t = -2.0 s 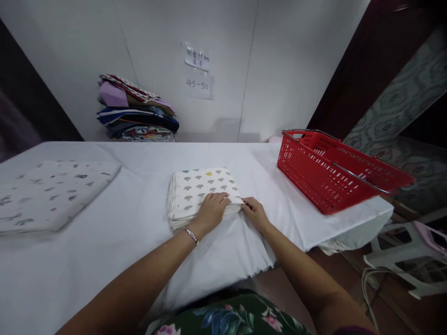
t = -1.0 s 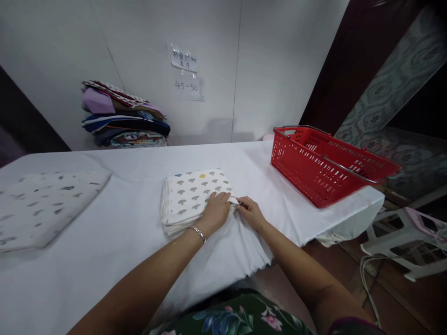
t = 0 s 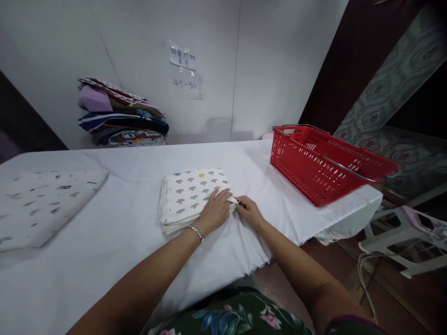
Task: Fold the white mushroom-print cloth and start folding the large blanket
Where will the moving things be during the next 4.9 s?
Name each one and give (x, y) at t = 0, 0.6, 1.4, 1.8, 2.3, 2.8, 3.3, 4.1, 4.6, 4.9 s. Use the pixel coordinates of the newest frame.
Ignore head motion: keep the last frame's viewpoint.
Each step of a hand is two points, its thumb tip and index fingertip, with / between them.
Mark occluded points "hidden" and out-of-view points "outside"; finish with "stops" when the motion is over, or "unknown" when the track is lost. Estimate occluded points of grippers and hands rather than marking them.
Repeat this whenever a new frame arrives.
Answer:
left hand: (227, 208)/(232, 203) (215, 211)/(223, 206) (216, 210)/(220, 209) (216, 212)/(221, 211) (214, 210)/(221, 202) (211, 213)/(217, 206) (194, 219)/(192, 205) (193, 222)/(192, 207) (166, 204)/(171, 201) (163, 199)/(163, 202)
right hand: (238, 206)/(231, 199) (237, 208)/(230, 199) (237, 207)/(230, 199) (236, 208)/(230, 198) (235, 208)/(230, 198) (236, 208)/(231, 199) (222, 220)/(214, 205) (179, 191)/(176, 181) (178, 193)/(174, 184) (178, 194)/(175, 185)

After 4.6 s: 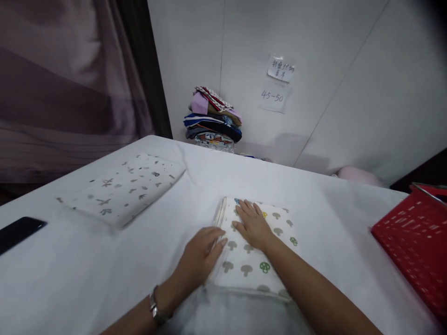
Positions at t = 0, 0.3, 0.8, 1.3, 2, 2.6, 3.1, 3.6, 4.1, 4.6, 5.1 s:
left hand: (223, 242)/(227, 237) (221, 228)/(218, 230) (220, 229)/(214, 234) (219, 231)/(214, 231) (222, 229)/(217, 236) (217, 229)/(215, 237) (221, 227)/(215, 239) (217, 238)/(214, 253) (218, 233)/(211, 245) (222, 225)/(215, 231) (217, 225)/(214, 235)
right hand: (235, 223)/(234, 208) (235, 224)/(234, 208) (235, 224)/(233, 208) (231, 211)/(220, 206) (231, 208)/(225, 210) (225, 210)/(218, 210) (223, 208)/(218, 208) (222, 208)/(217, 200) (222, 207)/(220, 197) stops

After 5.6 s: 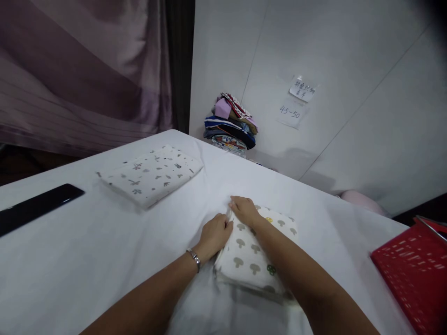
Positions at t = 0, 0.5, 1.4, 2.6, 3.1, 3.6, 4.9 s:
white mushroom-print cloth: (256, 250) (255, 250) (263, 248) (260, 246) (269, 268) (274, 273) (273, 258)
left hand: (230, 222)/(227, 228) (230, 222)/(228, 227) (226, 224)/(226, 226) (229, 225)/(226, 212) (241, 229)/(242, 212) (243, 268)/(244, 263) (248, 224)/(235, 206)
right hand: (231, 203)/(230, 197) (228, 207)/(231, 196) (209, 263)/(224, 226) (296, 254)/(306, 245) (316, 304)/(324, 277) (286, 239)/(285, 228) (305, 255)/(296, 253)

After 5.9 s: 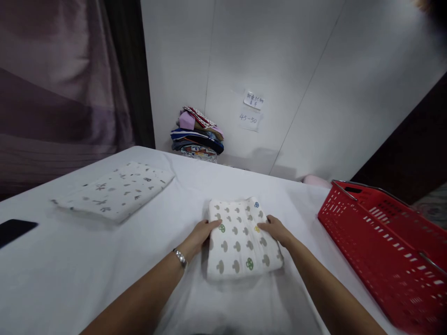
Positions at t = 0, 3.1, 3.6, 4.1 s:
white blanket with small scattered prints: (117, 191) (117, 191) (114, 187) (176, 216)
left hand: (223, 221)/(221, 224) (212, 225)/(213, 226) (130, 208)/(136, 196) (201, 227)/(203, 221)
right hand: (258, 224)/(261, 223) (265, 281)/(257, 277) unknown

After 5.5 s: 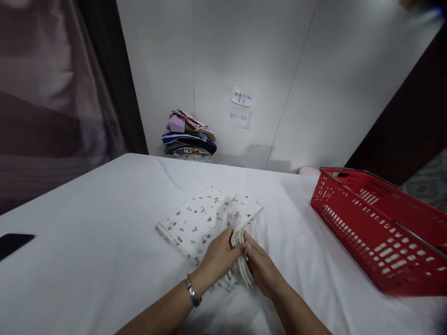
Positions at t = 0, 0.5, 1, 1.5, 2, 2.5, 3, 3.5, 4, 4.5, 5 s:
white blanket with small scattered prints: (212, 230) (229, 254) (251, 230) (235, 224) (228, 233) (212, 239) (192, 237) (192, 250) (230, 240) (225, 240) (224, 243)
left hand: (244, 244)/(239, 243) (229, 223)/(232, 223) (182, 155)/(187, 155) (179, 152)/(184, 145) (210, 261)/(216, 246) (142, 200)/(149, 200) (214, 221)/(219, 224) (218, 234)/(224, 237) (186, 203)/(188, 204) (181, 205)/(180, 204) (206, 206)/(208, 207)

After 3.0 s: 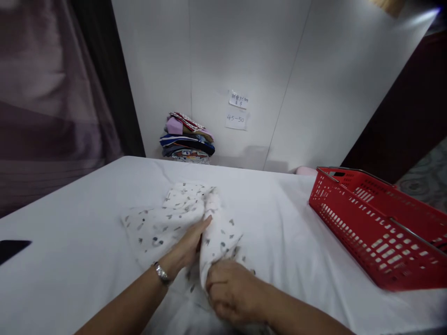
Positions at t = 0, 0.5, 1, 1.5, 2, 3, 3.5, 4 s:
white blanket with small scattered prints: (196, 237) (198, 250) (236, 240) (230, 242) (231, 244) (216, 245) (228, 236) (227, 240)
left hand: (215, 222)/(220, 224) (220, 235)/(225, 238) (186, 204)/(188, 206) (181, 207)/(180, 206) (206, 208)/(208, 208) (229, 251)/(228, 258) unknown
right hand: (217, 302)/(221, 307) (238, 228)/(234, 227) (301, 196)/(303, 197) (266, 212)/(264, 213) (235, 218)/(230, 221) (237, 252)/(232, 258) (307, 219)/(296, 217) (337, 228)/(327, 222)

